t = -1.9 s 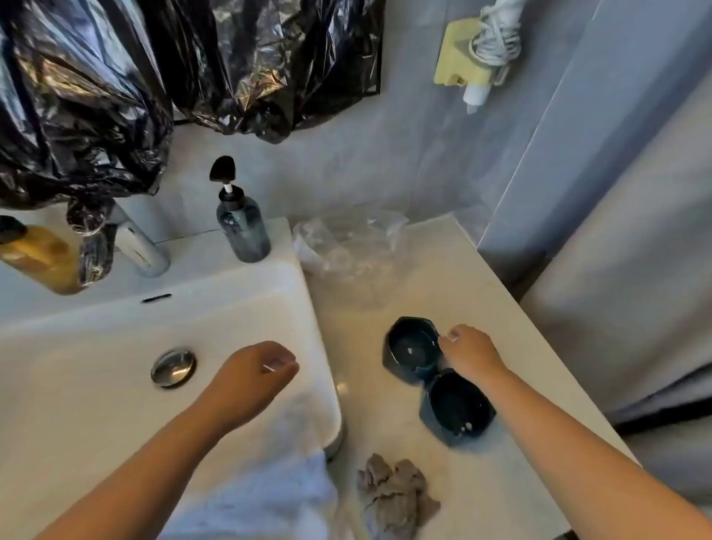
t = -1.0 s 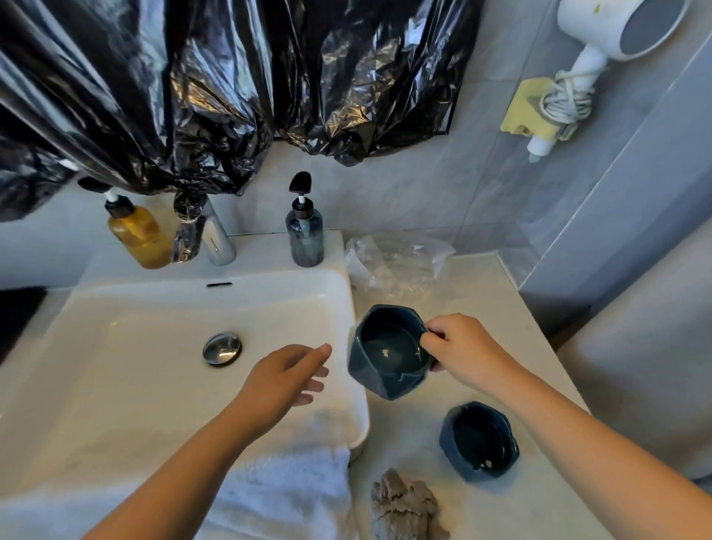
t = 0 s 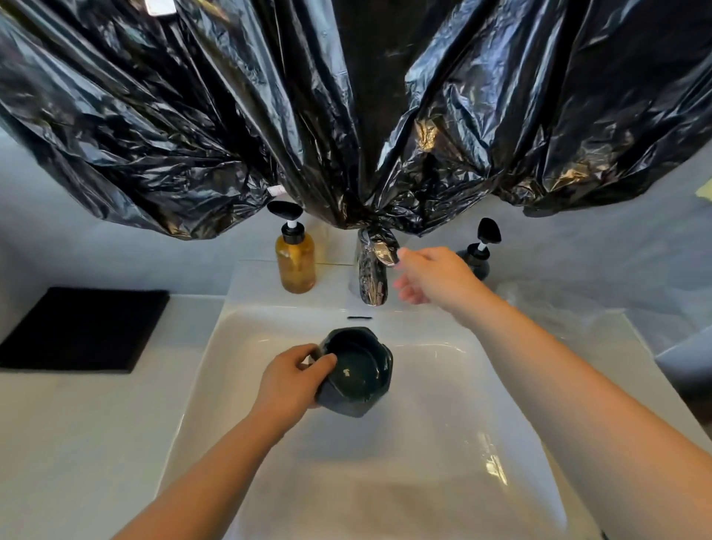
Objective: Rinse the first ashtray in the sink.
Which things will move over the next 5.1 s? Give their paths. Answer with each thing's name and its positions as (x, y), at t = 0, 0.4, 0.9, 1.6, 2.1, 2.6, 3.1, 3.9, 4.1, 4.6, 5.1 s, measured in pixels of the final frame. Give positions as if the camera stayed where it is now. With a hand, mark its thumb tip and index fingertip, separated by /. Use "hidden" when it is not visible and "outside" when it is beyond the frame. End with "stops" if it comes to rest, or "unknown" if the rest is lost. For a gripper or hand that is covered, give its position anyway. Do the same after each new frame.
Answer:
dark teal hexagonal ashtray: (355, 371) (359, 353) (369, 365) (360, 341) (350, 351) (351, 357) (371, 331) (352, 351) (351, 349) (349, 343) (359, 341)
chrome faucet lever: (383, 248) (376, 228) stops
left hand: (332, 351)/(334, 356) (338, 335)/(339, 339) (346, 351)/(351, 352) (339, 332)/(341, 328) (343, 326)/(334, 314) (352, 328)/(348, 326) (356, 341)/(346, 332) (352, 329)/(341, 320) (358, 332)/(343, 321) (346, 329)/(338, 331) (367, 346)/(342, 322)
right hand: (400, 249)/(393, 274) (388, 225)/(382, 241) (416, 294)/(405, 310) (387, 323)/(374, 329) (386, 332)/(376, 335) (373, 342)/(357, 342) (393, 326)/(375, 333) (374, 343)/(365, 333) (375, 343)/(362, 343) (376, 339)/(370, 338) (380, 343)/(368, 341)

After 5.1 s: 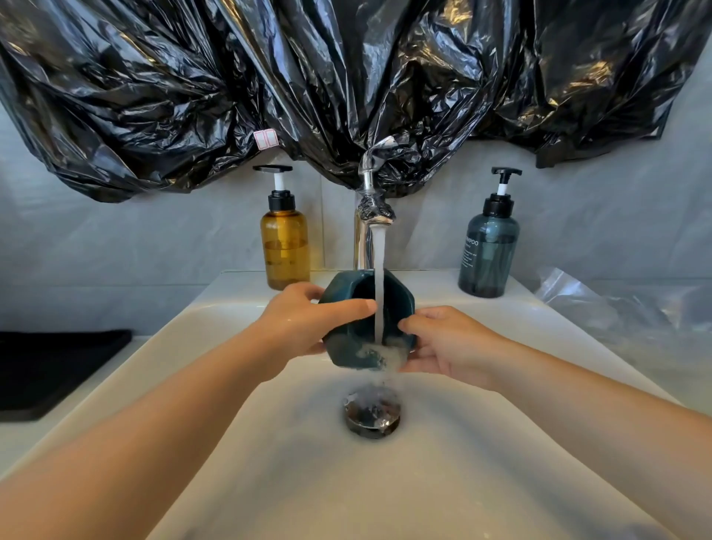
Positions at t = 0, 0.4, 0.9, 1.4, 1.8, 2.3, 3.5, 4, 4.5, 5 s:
dark teal hexagonal ashtray: (367, 320) (359, 320) (366, 312) (357, 326) (373, 312) (376, 331) (423, 287) (411, 295) (373, 301) (375, 312)
left hand: (377, 303)/(343, 298) (356, 278)/(342, 297) (371, 297)/(346, 302) (360, 268)/(351, 285) (361, 284)/(341, 295) (351, 286)/(342, 302) (318, 257)/(321, 287) (329, 265)/(325, 289) (351, 276)/(343, 282) (358, 267)/(354, 283)
right hand: (397, 326)/(380, 329) (386, 320)/(378, 326) (390, 318)/(373, 320) (388, 295)/(364, 307) (403, 293)/(380, 313) (401, 289)/(381, 318) (410, 268)/(422, 240) (430, 260)/(428, 271) (404, 281)/(388, 307) (409, 294)/(391, 308)

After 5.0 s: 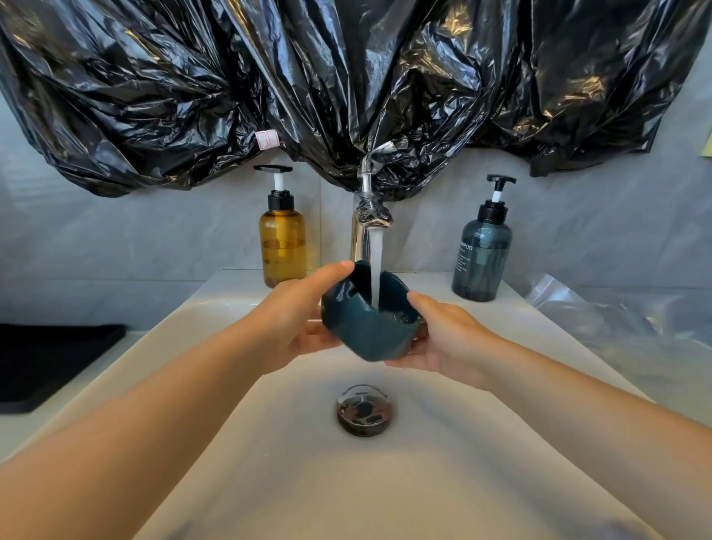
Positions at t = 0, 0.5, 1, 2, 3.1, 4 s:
dark teal hexagonal ashtray: (370, 313) (368, 333) (371, 336) (383, 332) (371, 322) (373, 320)
left hand: (355, 268)/(350, 284) (353, 294)/(346, 302) (346, 296)/(344, 314) (362, 288)/(357, 287) (363, 298)/(373, 304) (361, 294)/(370, 294)
right hand: (404, 296)/(386, 310) (395, 297)/(376, 322) (398, 302)/(382, 325) (408, 299)/(396, 318) (397, 276)/(371, 305) (391, 274)/(369, 302)

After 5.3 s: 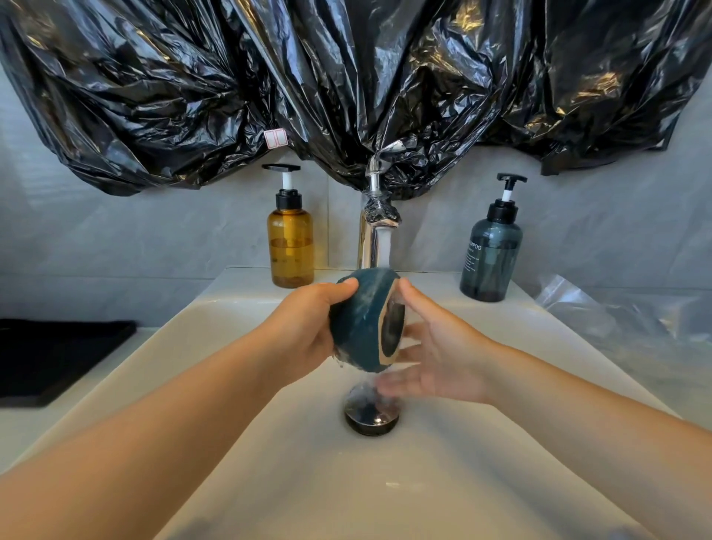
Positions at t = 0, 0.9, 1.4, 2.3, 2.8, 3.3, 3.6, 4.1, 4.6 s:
dark teal hexagonal ashtray: (367, 320) (372, 325) (382, 320) (384, 311) (358, 300) (375, 306) (385, 319) (383, 318) (354, 322)
left hand: (357, 286)/(364, 285) (361, 277)/(368, 287) (368, 273)/(367, 287) (355, 287)/(364, 277) (322, 280)/(325, 286) (355, 264)/(360, 302) (353, 269)/(370, 322) (362, 283)/(368, 309) (331, 279)/(333, 299)
right hand: (388, 287)/(366, 326) (383, 291)/(380, 289) (398, 277)/(386, 294) (411, 281)/(382, 302) (391, 276)/(375, 277) (408, 266)/(406, 328) (410, 271)/(376, 303) (413, 276)/(386, 319) (406, 288)/(393, 357)

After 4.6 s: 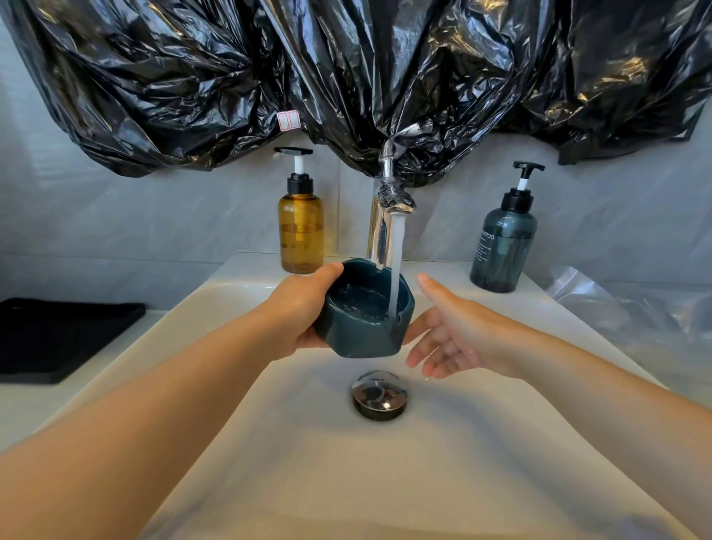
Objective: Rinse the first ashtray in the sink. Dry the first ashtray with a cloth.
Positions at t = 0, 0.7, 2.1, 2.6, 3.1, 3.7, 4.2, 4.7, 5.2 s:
dark teal hexagonal ashtray: (365, 308) (382, 325) (367, 311) (364, 312) (363, 274) (359, 299) (389, 356) outside outside
chrome faucet lever: (400, 135) (400, 135) (403, 134) (398, 164) stops
left hand: (343, 265)/(344, 285) (359, 273)/(362, 298) (348, 263)/(345, 283) (361, 264)/(351, 283) (380, 275)/(359, 233) (354, 245)/(347, 262) (357, 249)/(353, 304) unknown
right hand: (418, 275)/(403, 344) (438, 271)/(422, 328) (405, 156)/(417, 116) (436, 209)/(438, 169) (459, 238)/(462, 208) (458, 250)/(449, 245) (624, 317)/(619, 342) outside outside

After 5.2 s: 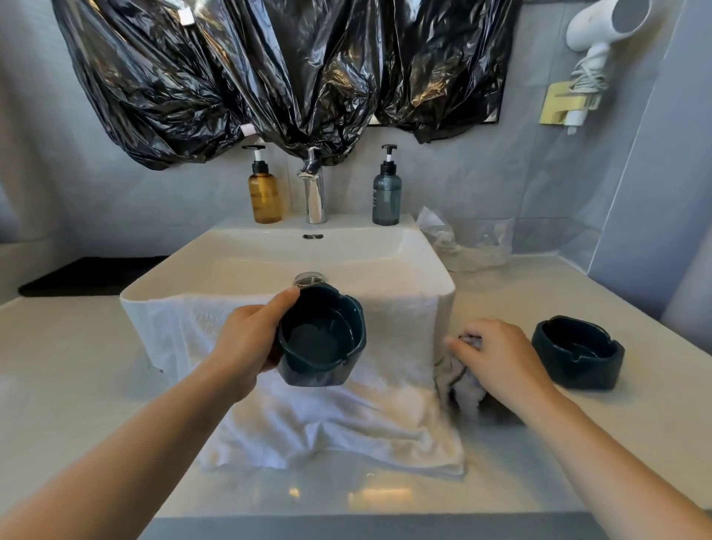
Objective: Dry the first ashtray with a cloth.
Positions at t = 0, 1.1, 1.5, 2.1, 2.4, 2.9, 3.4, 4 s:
dark teal hexagonal ashtray: (320, 335) (302, 249) (304, 252) (302, 253) (299, 254) (303, 264) (303, 254) (308, 254)
gray cloth: (467, 384) (388, 257) (375, 256) (354, 286) (355, 285) (350, 279) stops
left hand: (296, 286)/(300, 319) (282, 216)/(288, 236) (283, 218)/(290, 237) (288, 221)/(293, 242) (286, 221)/(290, 246) (300, 229)/(298, 253) (297, 224)/(298, 243) (299, 225)/(298, 232)
right hand: (447, 339)/(467, 361) (375, 170)/(378, 187) (369, 178)/(367, 196) (319, 238)/(314, 237) (338, 227)/(346, 237) (326, 237)/(321, 234) (306, 255)/(327, 252) (306, 263)/(319, 251)

